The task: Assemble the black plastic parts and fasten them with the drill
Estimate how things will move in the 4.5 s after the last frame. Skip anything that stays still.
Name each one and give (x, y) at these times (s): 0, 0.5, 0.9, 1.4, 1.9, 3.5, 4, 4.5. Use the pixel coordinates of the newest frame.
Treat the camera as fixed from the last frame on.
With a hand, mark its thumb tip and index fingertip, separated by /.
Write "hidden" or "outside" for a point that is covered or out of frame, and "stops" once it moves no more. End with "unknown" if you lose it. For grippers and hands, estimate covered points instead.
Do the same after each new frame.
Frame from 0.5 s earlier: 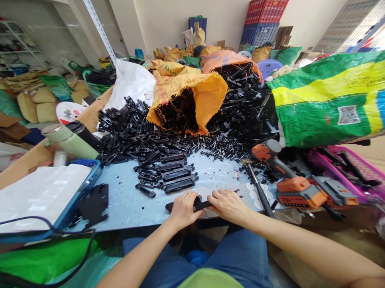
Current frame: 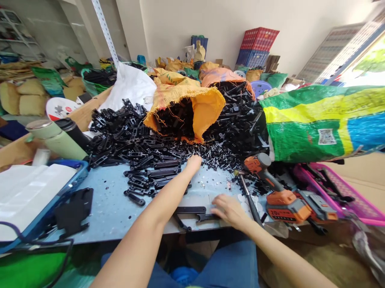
orange and gray cordless drill: (274, 184) (274, 184) (274, 184) (274, 184) (274, 184) (272, 188) (223, 167) (182, 149)
left hand: (205, 160)/(203, 157) (179, 174)/(184, 173) (162, 209)/(171, 210) (172, 211)/(176, 207) (182, 215)/(183, 206) (188, 170)/(175, 161) (200, 182)/(189, 166) (200, 182)/(189, 166)
right hand: (214, 206)/(214, 202) (217, 172)/(215, 169) (207, 205)/(206, 203) (205, 214)/(201, 209) (208, 220)/(203, 207) (249, 172)/(254, 181) unknown

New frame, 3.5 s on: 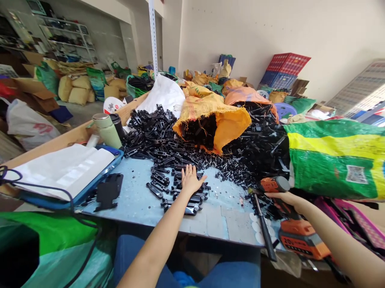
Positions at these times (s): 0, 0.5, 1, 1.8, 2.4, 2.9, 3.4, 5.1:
orange and gray cordless drill: (290, 213) (244, 182) (207, 158) (208, 175) (195, 183) (209, 177) (223, 171) (229, 187)
left hand: (206, 177)/(194, 167) (217, 191)/(206, 174) (217, 191)/(206, 174) (213, 210)/(205, 191) (213, 208)/(207, 193) (212, 207)/(207, 192) (202, 191)/(196, 179) (199, 223)/(196, 195)

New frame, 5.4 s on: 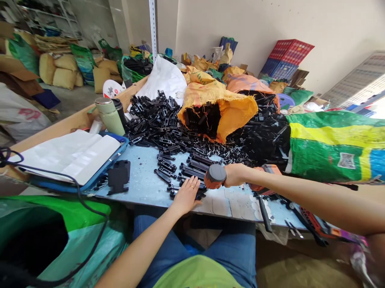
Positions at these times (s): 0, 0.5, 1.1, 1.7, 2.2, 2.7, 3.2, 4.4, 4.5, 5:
orange and gray cordless drill: (239, 176) (235, 186) (289, 189) (289, 191) (296, 190) (290, 183) stops
bunch of assembled black plastic brackets: (191, 178) (191, 178) (191, 178) (191, 178) (191, 178) (189, 179) (193, 186) hidden hidden hidden
open green woven sack: (57, 242) (57, 242) (57, 242) (57, 242) (57, 242) (57, 242) (57, 242) outside outside (115, 214)
right hand: (228, 185)/(227, 183) (221, 195)/(220, 191) (267, 180)/(267, 179) (268, 181)/(270, 182) (276, 172)/(287, 166) (206, 163)/(203, 159) (200, 175)/(198, 169) (91, 204)/(93, 193) (111, 193)/(112, 187) (222, 203)/(223, 198)

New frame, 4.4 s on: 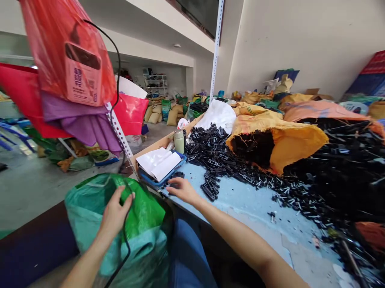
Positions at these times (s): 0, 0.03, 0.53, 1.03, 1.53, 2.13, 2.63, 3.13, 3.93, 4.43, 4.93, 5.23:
open green woven sack: (117, 228) (119, 222) (204, 192) stops
flat black plastic bar: hidden hidden hidden hidden hidden (261, 223) (268, 219) (262, 226) (259, 226) (250, 223) stops
short black plastic link: hidden hidden hidden (213, 157) (239, 191) (232, 208) (235, 210) (244, 209) hidden hidden hidden hidden
left hand: (133, 195)/(130, 188) (140, 197)/(138, 189) (218, 159)/(212, 152) (219, 160)/(217, 158) (243, 192)/(244, 190) (233, 210)/(231, 206) (243, 211)/(237, 206) (248, 211)/(248, 202) (249, 217)/(255, 208) (243, 222)/(249, 219) (247, 224)/(251, 220) (248, 224)/(251, 215)
right hand: (168, 190)/(168, 185) (178, 187)/(178, 184) (279, 248)/(280, 243) (277, 229)/(274, 228) (256, 153)/(256, 150) (270, 236)/(269, 231) (275, 213)/(272, 207) (260, 210)/(251, 203) (283, 199)/(282, 192) (331, 196)/(328, 194) (332, 174)/(342, 163) (311, 174)/(309, 170)

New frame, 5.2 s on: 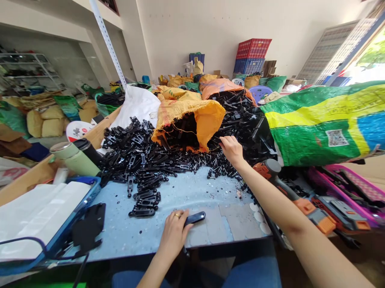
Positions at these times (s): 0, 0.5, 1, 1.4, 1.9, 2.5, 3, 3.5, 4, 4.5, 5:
flat black plastic bar: (191, 218) (187, 220) stops
long forked black plastic arm: (220, 142) (206, 208) (216, 225) (213, 225) (216, 220) (221, 217) (222, 217) (221, 219) (218, 219) stops
left hand: (189, 222)/(190, 210) (194, 200)/(194, 200) (204, 222)/(204, 212) (207, 233)/(202, 219) (201, 220)/(205, 218) (200, 243)/(191, 220) (204, 248)/(190, 221) (197, 169)/(199, 168) (171, 198)/(169, 201) (170, 219)/(168, 228) (168, 220)/(165, 231)
right hand: (223, 144)/(221, 140) (210, 214)/(209, 204) (217, 229)/(220, 224) (214, 227)/(217, 223) (217, 224)/(217, 216) (201, 216)/(203, 220) (202, 214)/(204, 217) (204, 210)/(204, 208) (210, 181)/(208, 183) (206, 212)/(203, 213) (205, 216)/(199, 215)

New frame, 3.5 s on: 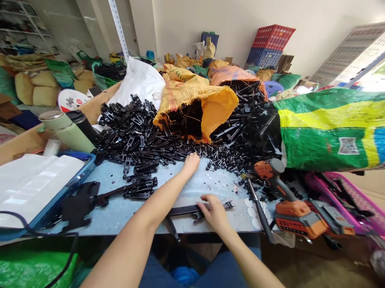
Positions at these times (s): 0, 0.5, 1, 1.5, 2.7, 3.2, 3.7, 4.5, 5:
flat black plastic bar: (183, 211) (184, 209) (184, 210) (182, 210) (188, 211) (183, 188) (178, 170) stops
short black plastic link: (173, 229) (173, 229) (173, 228) (171, 227) (183, 225) hidden hidden hidden hidden
short black plastic link: hidden hidden hidden hidden hidden hidden (150, 152) (176, 199) (177, 199)
left hand: (198, 159)/(200, 159) (170, 184)/(168, 187) (167, 205)/(164, 214) (165, 206)/(161, 216) (193, 223)/(188, 208) (190, 234)/(203, 204) (158, 152)/(154, 150) (175, 204)/(179, 200) (174, 204)/(178, 194)
right hand: (201, 200)/(202, 198) (210, 173)/(208, 174) (204, 202)/(201, 203) (203, 207)/(197, 204) (208, 221)/(217, 214) (206, 196)/(196, 185) (193, 139)/(198, 138) (212, 159)/(210, 157) (188, 161)/(182, 153)

